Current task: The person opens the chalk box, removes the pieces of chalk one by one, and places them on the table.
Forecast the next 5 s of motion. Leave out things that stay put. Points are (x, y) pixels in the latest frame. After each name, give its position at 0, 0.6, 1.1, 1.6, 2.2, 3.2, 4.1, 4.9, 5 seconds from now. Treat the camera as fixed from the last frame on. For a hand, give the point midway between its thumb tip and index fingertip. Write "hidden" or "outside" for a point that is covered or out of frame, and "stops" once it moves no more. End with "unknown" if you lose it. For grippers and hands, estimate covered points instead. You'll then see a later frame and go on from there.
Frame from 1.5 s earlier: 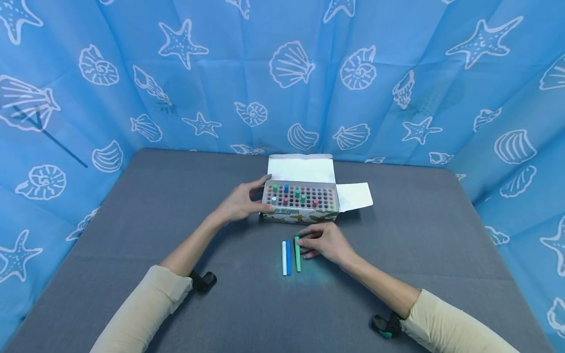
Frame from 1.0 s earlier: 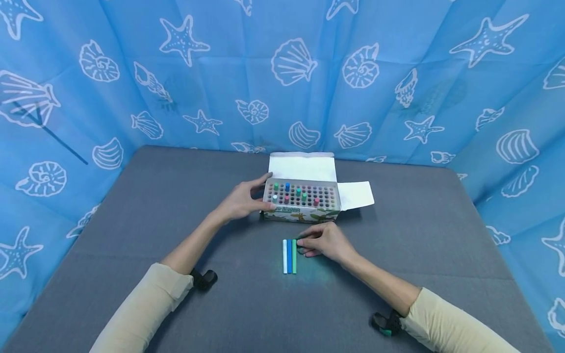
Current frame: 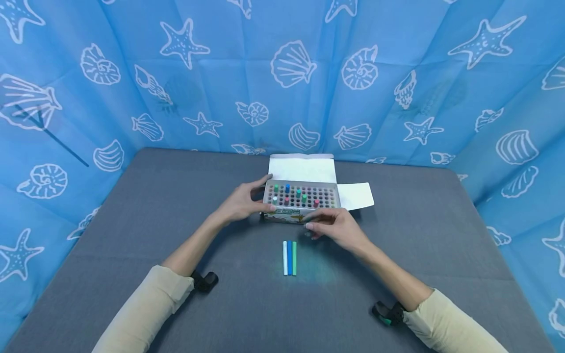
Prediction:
right hand: (312, 223) (322, 202) (326, 196) (323, 199) (319, 202) (323, 194) (326, 185) (327, 191) (326, 194)

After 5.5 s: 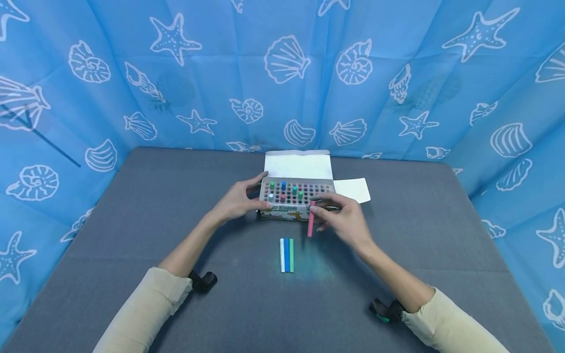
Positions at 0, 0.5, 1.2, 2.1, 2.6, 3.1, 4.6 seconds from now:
pink chalk stick: (312, 220) (306, 233) (300, 248) (296, 254) stops
right hand: (317, 205) (311, 219) (305, 233) (304, 240) (307, 237) (310, 227) (309, 186)

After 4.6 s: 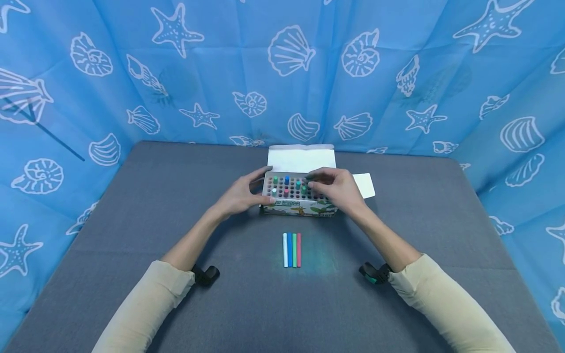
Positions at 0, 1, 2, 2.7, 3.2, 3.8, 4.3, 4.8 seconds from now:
green chalk stick: (304, 189) (305, 189) (306, 184) (312, 182) (314, 194) (314, 217) (312, 231) (308, 241)
right hand: (313, 182) (308, 191) (310, 180) (318, 171) (321, 181) (321, 203) (317, 217) (314, 226)

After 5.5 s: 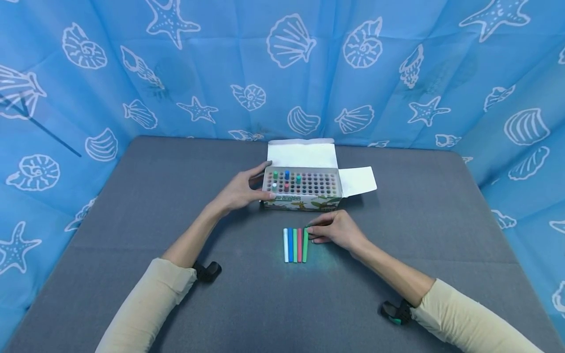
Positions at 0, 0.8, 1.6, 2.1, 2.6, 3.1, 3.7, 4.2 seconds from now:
right hand: (315, 229) (313, 221) (314, 193) (311, 177) (305, 176) (303, 181) (304, 180) (307, 172)

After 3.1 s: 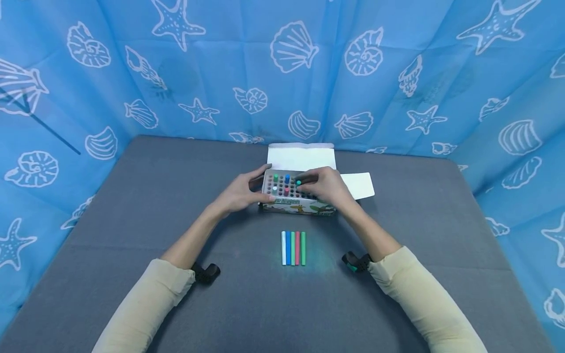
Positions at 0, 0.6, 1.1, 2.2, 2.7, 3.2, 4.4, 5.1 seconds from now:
teal chalk stick: (298, 183) (298, 182) (303, 178) (314, 177) (319, 191) (320, 208) (312, 245) (308, 248)
right hand: (302, 184) (303, 183) (307, 176) (321, 164) (326, 177) (327, 194) (319, 231) (319, 232)

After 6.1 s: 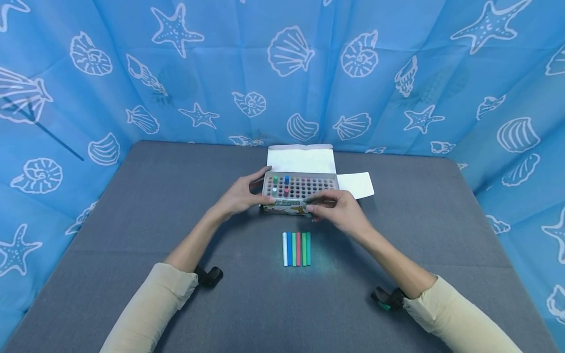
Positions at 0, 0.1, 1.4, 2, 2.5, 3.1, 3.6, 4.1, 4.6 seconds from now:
blue chalk stick: (287, 180) (287, 180) (287, 180) (287, 180) (287, 179) (288, 176) (291, 172) (295, 175) (307, 187)
right hand: (312, 206) (310, 200) (296, 176) (292, 180) (292, 182) (293, 174) (296, 166) (301, 165) (311, 174)

